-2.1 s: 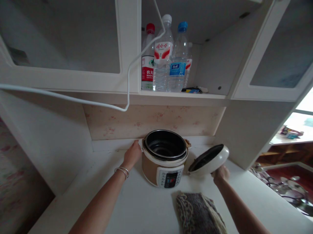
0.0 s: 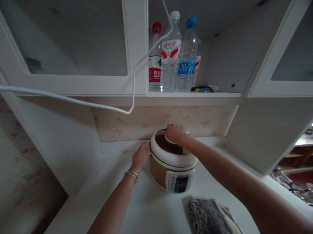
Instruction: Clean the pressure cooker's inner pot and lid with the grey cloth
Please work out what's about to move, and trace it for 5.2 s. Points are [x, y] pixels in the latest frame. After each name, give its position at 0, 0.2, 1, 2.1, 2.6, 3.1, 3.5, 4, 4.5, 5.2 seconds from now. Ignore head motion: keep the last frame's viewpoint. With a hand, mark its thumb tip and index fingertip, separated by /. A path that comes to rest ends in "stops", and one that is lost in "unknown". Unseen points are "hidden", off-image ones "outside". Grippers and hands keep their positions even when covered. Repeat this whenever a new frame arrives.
grey patterned cloth: [212, 217] [212, 217] [212, 217] [212, 217] [200, 182] [191, 156] [185, 138] [183, 136] [182, 161] [163, 149]
left hand: [145, 147]/[146, 144] [145, 147]/[146, 144] [146, 147]/[147, 144] [146, 147]/[147, 144] [146, 148]/[146, 144] [145, 148]/[147, 144] [145, 148]/[147, 144] [146, 147]/[146, 144] [146, 147]/[147, 144] [173, 150]/[164, 137]
right hand: [167, 130]/[169, 129] [167, 131]/[169, 130] [164, 134]/[167, 130] [188, 172]/[181, 170] unknown

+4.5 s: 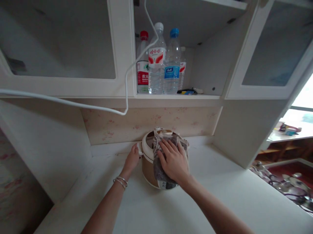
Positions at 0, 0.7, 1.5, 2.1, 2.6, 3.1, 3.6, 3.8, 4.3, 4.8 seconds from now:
grey patterned cloth: [169, 158] [153, 148] [163, 133] [157, 153] [165, 181] [183, 154] [180, 180] [170, 173] [156, 167] [154, 160]
left hand: [136, 147]/[138, 144] [162, 149]/[154, 136] [165, 125]/[163, 125] [161, 169]/[162, 157] [158, 192]/[168, 199] [193, 173]/[195, 166] [185, 197]/[187, 193] [166, 186]/[176, 187] [159, 182]/[155, 170] [157, 166]/[148, 155]
right hand: [159, 151]/[158, 142] [194, 152]/[188, 152] [203, 189]/[201, 188] [200, 190]/[198, 190] [200, 191]/[197, 191] [199, 193]/[196, 193] [201, 194]/[197, 195] [199, 194]/[195, 190] [197, 195]/[193, 187] [197, 195]/[193, 187]

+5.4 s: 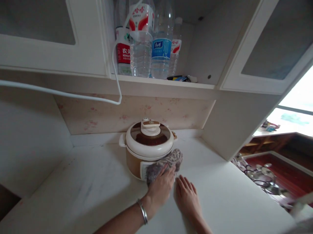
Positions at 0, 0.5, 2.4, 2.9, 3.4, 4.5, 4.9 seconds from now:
white and brown pressure cooker lid: [150, 137] [150, 137] [177, 130] [194, 130] stops
electric pressure cooker body: [148, 162] [148, 162] [174, 150] [190, 150] stops
grey patterned cloth: [165, 166] hidden hidden hidden hidden [203, 191] [203, 191]

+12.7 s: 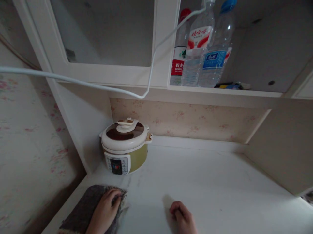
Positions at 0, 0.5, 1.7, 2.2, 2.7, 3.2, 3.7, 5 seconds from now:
left hand: [120, 197]/[122, 196] [161, 198]/[160, 203] [161, 200]/[160, 205] [161, 200]/[160, 205] [161, 201]/[160, 205] [161, 201]/[161, 205] [161, 201]/[160, 205] [161, 204]/[162, 209]
right hand: [173, 212]/[169, 214] [169, 216]/[166, 220] stops

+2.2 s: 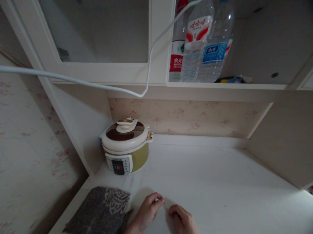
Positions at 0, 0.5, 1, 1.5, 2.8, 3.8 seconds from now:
white and brown pressure cooker lid: [125, 133] [125, 133] [125, 133] [125, 133] hidden [173, 143]
electric pressure cooker body: [127, 156] [127, 156] [127, 156] [127, 156] hidden [171, 170]
left hand: [164, 199]/[164, 203] [164, 200]/[164, 203] [164, 199]/[164, 203] [164, 199]/[164, 203] [164, 203]/[166, 208] [159, 198]/[160, 195]

